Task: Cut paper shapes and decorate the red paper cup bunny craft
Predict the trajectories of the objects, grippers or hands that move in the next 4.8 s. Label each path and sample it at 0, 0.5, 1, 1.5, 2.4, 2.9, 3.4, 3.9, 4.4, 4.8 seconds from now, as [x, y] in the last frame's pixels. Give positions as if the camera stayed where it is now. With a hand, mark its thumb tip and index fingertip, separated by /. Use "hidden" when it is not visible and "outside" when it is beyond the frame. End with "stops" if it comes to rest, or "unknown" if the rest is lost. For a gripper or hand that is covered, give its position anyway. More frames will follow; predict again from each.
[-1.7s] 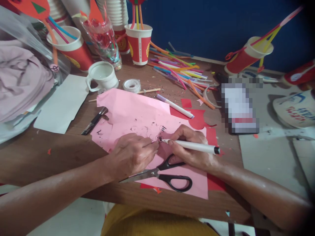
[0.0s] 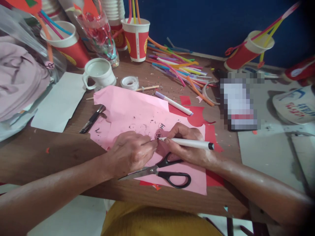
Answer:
white marker with black cap: [188, 142] [191, 142] [195, 139] [189, 134] [188, 137] [191, 136] [188, 137] [190, 136] [197, 129] [196, 127]
left hand: [154, 147]/[153, 149] [154, 147]/[153, 149] [154, 147]/[153, 149] [155, 147]/[154, 149] [154, 147]/[154, 149] [154, 147]/[153, 149] [154, 147]/[153, 149] [154, 147]/[153, 149] [154, 147]/[153, 149] [153, 147]/[156, 143]
right hand: [166, 139]/[170, 141] [168, 139]/[173, 141] [170, 136]/[175, 137] [168, 134]/[171, 136] [167, 136]/[169, 137] [169, 136]/[172, 137] [166, 136]/[169, 137] [168, 136]/[171, 137] [175, 129]/[178, 129] [176, 128]/[177, 124]

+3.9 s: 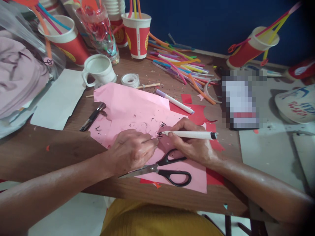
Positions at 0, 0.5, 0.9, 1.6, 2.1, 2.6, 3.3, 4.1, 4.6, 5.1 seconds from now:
white marker with black cap: [191, 134] [199, 128] [200, 126] [305, 125] [261, 133] [241, 136] [227, 133] [211, 133] [206, 130] [156, 73]
left hand: [155, 145]/[154, 148] [155, 146]/[154, 147] [154, 145]/[157, 141] [164, 110]/[173, 99] [161, 122]/[164, 121] [165, 128]/[174, 121] [183, 141]/[181, 139] [181, 135]/[179, 142] [178, 133]/[171, 142] [134, 95]/[142, 94]
right hand: [169, 135]/[172, 135] [176, 128]/[179, 127] [178, 126]/[178, 123] [250, 110]/[246, 104] [219, 122]/[219, 122] [208, 126]/[207, 131] [203, 130]/[193, 130] [186, 127]/[178, 133] [178, 136]/[172, 130] [184, 108]/[182, 104]

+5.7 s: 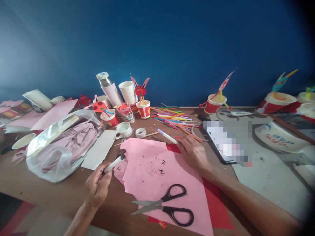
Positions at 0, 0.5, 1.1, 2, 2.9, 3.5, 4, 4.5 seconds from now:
white marker with black cap: [113, 165] [108, 171] [101, 168] [110, 162] stops
black-handled scissors: [160, 205] [160, 205] [160, 205] [160, 205] [162, 203] [169, 196] [178, 188] [177, 188]
left hand: [109, 170]/[110, 166] [104, 175]/[105, 173] [98, 175]/[97, 169] [108, 166]/[109, 162] [153, 169]/[156, 166] [159, 172]/[161, 169] [158, 173]/[159, 175] [156, 167]/[160, 167]
right hand: [179, 144]/[177, 142] [180, 142]/[177, 140] [182, 144]/[178, 142] [181, 146]/[179, 144] [169, 208]/[169, 200] [179, 195]/[173, 185] [191, 185]/[181, 179] [170, 161]/[167, 161]

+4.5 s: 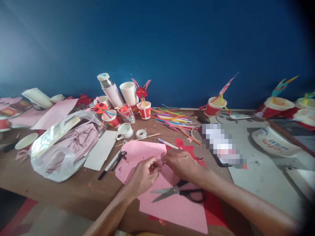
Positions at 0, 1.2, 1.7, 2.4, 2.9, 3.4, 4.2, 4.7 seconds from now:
red paper cup bunny craft: [145, 110] [145, 110] [145, 110] [145, 110] [145, 110] [145, 111] [160, 124] [162, 133]
small pink paper cutout with black marks: hidden [156, 166] [159, 163] [154, 156] [152, 156] [153, 157] [133, 151] hidden
left hand: [157, 169]/[160, 169] [154, 169]/[160, 165] [157, 166]/[160, 166] [154, 156]/[152, 160] [152, 157]/[150, 160] [151, 156]/[150, 161] [137, 152]/[137, 154] [126, 152]/[128, 150]
right hand: [170, 163]/[167, 163] [168, 161]/[165, 165] [166, 158]/[164, 161] [158, 156]/[157, 158] [155, 151]/[154, 153] [148, 111]/[148, 103] [168, 123]/[166, 121] [172, 133]/[172, 133]

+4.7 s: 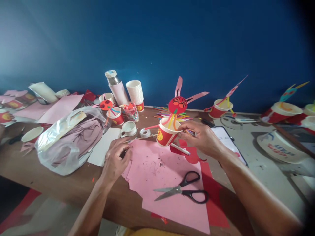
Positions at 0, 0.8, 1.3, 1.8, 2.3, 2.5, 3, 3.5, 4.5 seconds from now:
red paper cup bunny craft: [167, 132] [169, 134] [167, 136] [161, 140] [161, 140] [161, 141] [161, 141] [156, 145] [142, 146]
white glue stick: [132, 140] [132, 140] [132, 140] [132, 140] [132, 140] [132, 140] [130, 142] [118, 148] [147, 168]
left hand: [130, 149]/[132, 148] [137, 157]/[140, 156] [144, 152]/[146, 152] [134, 162]/[136, 161] [123, 155]/[120, 154] [119, 155]/[120, 149] [134, 148]/[131, 140] [116, 148]/[114, 143] [146, 168]/[148, 162]
right hand: [179, 133]/[178, 133] [179, 133]/[178, 134] [177, 137]/[175, 136] [169, 142]/[170, 145] [171, 142]/[170, 143] [171, 142]/[170, 143] [171, 142]/[171, 142] [166, 145]/[165, 145] [147, 146]/[148, 141]

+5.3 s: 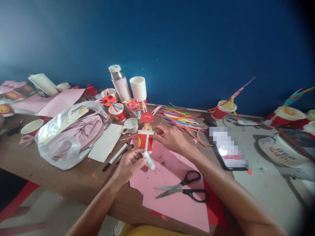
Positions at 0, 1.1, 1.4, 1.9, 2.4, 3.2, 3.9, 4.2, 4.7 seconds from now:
red paper cup bunny craft: [146, 140] [153, 139] stops
white glue stick: [149, 161] [160, 155] [177, 137] [180, 135] [167, 146] [166, 147] stops
left hand: [147, 158]/[148, 154] [161, 157]/[160, 155] [168, 161]/[168, 156] [184, 163]/[189, 164] [165, 145]/[165, 148] stops
right hand: [154, 135]/[155, 129] [159, 161]/[156, 148] [179, 143]/[174, 136] [183, 139]/[176, 131] [172, 154]/[171, 144] [175, 149]/[176, 159] [175, 146]/[175, 162] [175, 151]/[174, 156] [175, 152]/[174, 158]

